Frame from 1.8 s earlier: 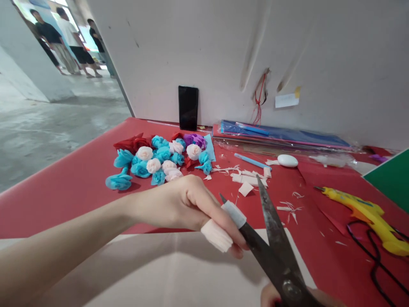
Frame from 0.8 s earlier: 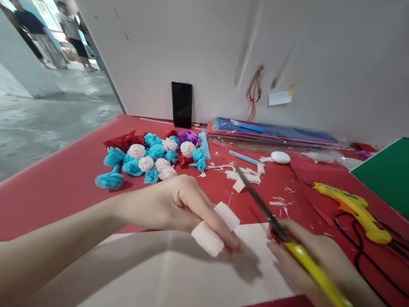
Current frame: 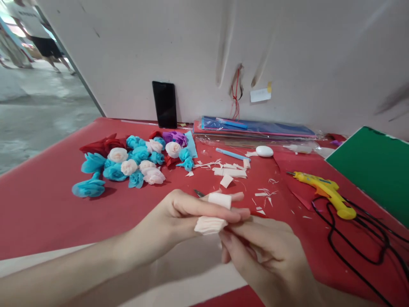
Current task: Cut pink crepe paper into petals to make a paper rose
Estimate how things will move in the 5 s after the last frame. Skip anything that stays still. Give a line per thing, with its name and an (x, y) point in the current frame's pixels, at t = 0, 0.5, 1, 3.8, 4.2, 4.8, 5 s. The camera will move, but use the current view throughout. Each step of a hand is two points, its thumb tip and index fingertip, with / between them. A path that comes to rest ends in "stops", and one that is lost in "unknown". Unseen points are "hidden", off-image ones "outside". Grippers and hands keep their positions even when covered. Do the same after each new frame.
folded pink crepe paper: (213, 221) (219, 243) (222, 244) (232, 247) (233, 248) (225, 250) (223, 255)
left hand: (223, 226)/(241, 220) (229, 243)/(254, 238) (222, 250)/(254, 242) unknown
right hand: (224, 232)/(226, 261) (233, 239)/(244, 276) (219, 255)/(233, 269) (239, 242)/(225, 223) (233, 243)/(219, 235) (228, 247)/(240, 278) (226, 253)/(235, 279)

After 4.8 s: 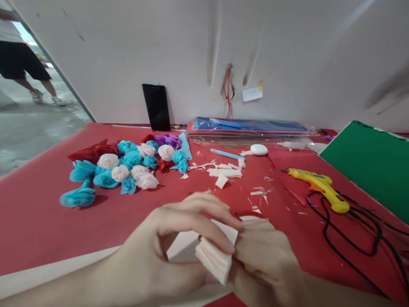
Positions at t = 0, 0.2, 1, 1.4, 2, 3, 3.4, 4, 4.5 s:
folded pink crepe paper: (216, 254) (214, 260) (210, 258) (205, 239) (211, 253) (212, 272) (214, 266) (215, 255) (198, 197)
left hand: (212, 265)/(235, 260) (226, 282)/(250, 263) (218, 277)/(241, 253) (215, 244)/(232, 235) (222, 274)/(239, 246) (222, 296)/(248, 268) (222, 280)/(246, 259) (224, 248)/(254, 247) (210, 199)/(213, 201)
right hand: (220, 250)/(232, 282) (218, 257)/(229, 283) (210, 261)/(220, 286) (208, 257)/(199, 263) (213, 248)/(226, 283) (212, 265)/(213, 281) (214, 259)/(231, 291) (220, 253)/(225, 293) (255, 245)/(237, 217)

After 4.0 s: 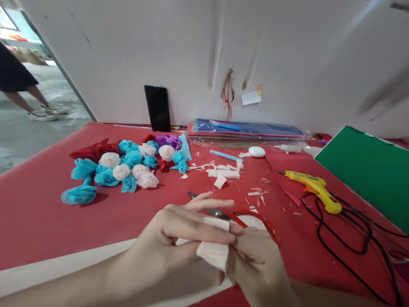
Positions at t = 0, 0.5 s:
folded pink crepe paper: (214, 248) (198, 194)
left hand: (222, 239)/(249, 238) (210, 196)/(212, 199)
right hand: (218, 248)/(222, 284) (251, 243)/(235, 216)

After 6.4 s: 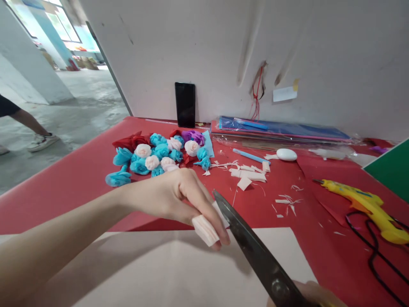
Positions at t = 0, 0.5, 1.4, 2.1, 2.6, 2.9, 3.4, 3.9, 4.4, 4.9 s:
folded pink crepe paper: (208, 228) (222, 243) (257, 281) (253, 284) (255, 280) (253, 281) (255, 285) (251, 259) (257, 266) (257, 263)

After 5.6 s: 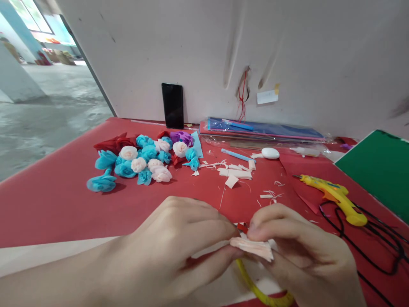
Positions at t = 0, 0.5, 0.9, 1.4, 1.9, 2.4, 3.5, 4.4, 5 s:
folded pink crepe paper: (253, 248) (245, 260) (238, 244) (237, 233) (236, 234) (237, 241) (238, 254) (237, 243) (235, 249)
left hand: (236, 243)/(241, 252) (236, 275)/(225, 295) (238, 255)/(228, 273) (238, 238)/(233, 276) (237, 224)/(222, 282) (240, 229)/(219, 263) (232, 249)/(240, 259) (247, 258)/(262, 221) (233, 249)/(250, 282)
right hand: (247, 249)/(252, 246) (247, 261)/(247, 253) (238, 236)/(241, 238) (232, 227)/(234, 237) (233, 227)/(233, 240) (237, 227)/(241, 248) (229, 243)/(233, 257) (238, 255)/(225, 266) (245, 244)/(247, 250)

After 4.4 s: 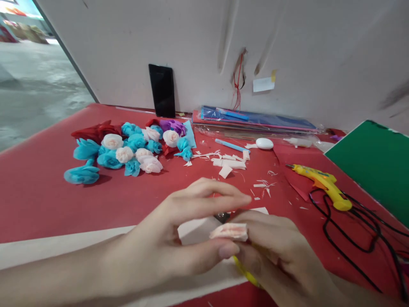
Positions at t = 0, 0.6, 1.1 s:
folded pink crepe paper: (230, 232) (228, 238) (228, 248)
left hand: (241, 247)/(257, 208) (226, 238)/(243, 271) (227, 247)/(250, 278)
right hand: (231, 245)/(217, 256) (239, 232)/(241, 239) (234, 231)/(242, 255)

